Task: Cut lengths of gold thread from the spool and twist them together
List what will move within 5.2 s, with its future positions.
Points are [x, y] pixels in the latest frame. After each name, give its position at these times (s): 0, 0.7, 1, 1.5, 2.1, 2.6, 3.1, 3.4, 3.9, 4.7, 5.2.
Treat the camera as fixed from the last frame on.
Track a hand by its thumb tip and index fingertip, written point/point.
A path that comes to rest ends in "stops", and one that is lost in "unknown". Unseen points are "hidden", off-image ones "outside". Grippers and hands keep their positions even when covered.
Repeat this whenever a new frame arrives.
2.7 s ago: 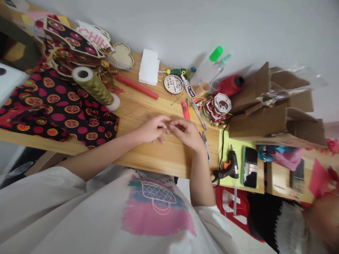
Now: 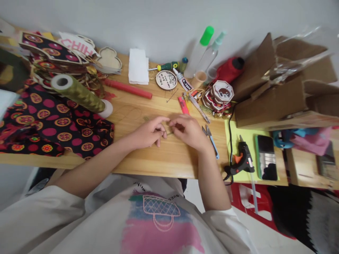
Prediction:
bundle of gold thread strands: [167, 134] [148, 150] [141, 151] stops
left hand: [161, 133]/[170, 121] [140, 151]/[152, 131] [136, 152]/[147, 130] [135, 150]/[146, 128] [135, 150]/[145, 128] [135, 150]/[145, 128] [136, 151]/[146, 129] [135, 150]/[146, 129] [134, 151]/[146, 128] [135, 150]/[146, 146] [135, 150]/[145, 147]
right hand: [175, 128]/[170, 130] [183, 120]/[181, 119] [163, 148]/[159, 147] [164, 153]/[170, 139] [162, 156]/[167, 142] [162, 156]/[165, 142] [163, 155]/[166, 141] [170, 143]/[168, 142] [171, 143]/[170, 145] [162, 148]/[163, 149] [163, 153]/[166, 153]

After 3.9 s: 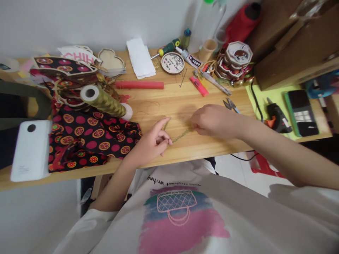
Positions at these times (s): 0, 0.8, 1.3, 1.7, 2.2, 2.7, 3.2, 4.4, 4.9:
left hand: [167, 142]/[170, 118] [168, 142]/[175, 135] [168, 141]/[174, 137] [168, 143]/[173, 137] [165, 142]/[173, 136] [164, 143]/[173, 135] [165, 143]/[173, 135] [165, 143]/[173, 135] [164, 143]/[173, 138]
right hand: [198, 126]/[197, 128] [196, 131]/[196, 133] [197, 137]/[199, 136] [205, 136]/[205, 139] [202, 135]/[202, 139] [196, 135]/[197, 137] [193, 133]/[194, 138] [189, 133]/[194, 139] [193, 132]/[192, 135]

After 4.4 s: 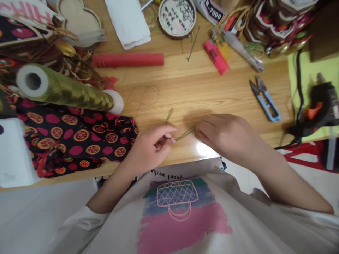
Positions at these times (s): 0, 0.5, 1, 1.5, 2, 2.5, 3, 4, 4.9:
bundle of gold thread strands: [177, 138] [178, 138] [175, 139] [168, 134] [165, 133] [165, 133] [165, 132] [167, 133] [174, 141]
left hand: [168, 142]/[177, 132] [167, 142]/[178, 136] [166, 148]/[176, 147] [168, 151]/[176, 150] [168, 150]/[177, 151] [168, 150]/[176, 152] [168, 150]/[177, 151] [168, 150]/[177, 150] [166, 149]/[175, 150]
right hand: [200, 130]/[205, 136] [204, 128]/[202, 131] [206, 129]/[202, 131] [174, 135]/[171, 145] [164, 129]/[160, 134] [163, 128]/[160, 134] [163, 128]/[164, 136] [154, 129]/[162, 133] [159, 122]/[162, 121]

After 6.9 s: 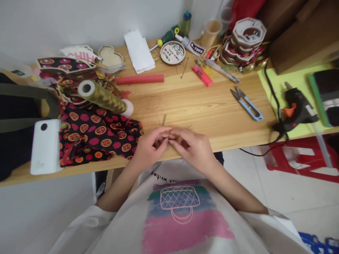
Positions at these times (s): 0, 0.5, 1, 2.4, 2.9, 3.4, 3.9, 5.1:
left hand: [168, 140]/[171, 131] [168, 140]/[171, 131] [165, 142]/[172, 130] [167, 139]/[171, 122] [166, 140]/[170, 119] [167, 141]/[170, 121] [167, 141]/[170, 121] [169, 139]/[171, 125]
right hand: [173, 141]/[169, 136] [175, 137]/[172, 140] [174, 136]/[171, 139] [176, 133]/[174, 135] [171, 137]/[174, 142] [174, 136]/[175, 141] [177, 135]/[177, 140] [177, 137]/[177, 141]

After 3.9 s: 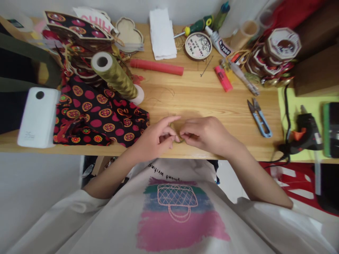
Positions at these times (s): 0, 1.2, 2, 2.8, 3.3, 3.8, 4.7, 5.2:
left hand: [174, 139]/[181, 119] [177, 137]/[181, 123] [177, 137]/[181, 127] [178, 136]/[177, 136] [178, 135]/[178, 136] [179, 135]/[179, 135] [180, 134]/[179, 135] [182, 134]/[178, 135]

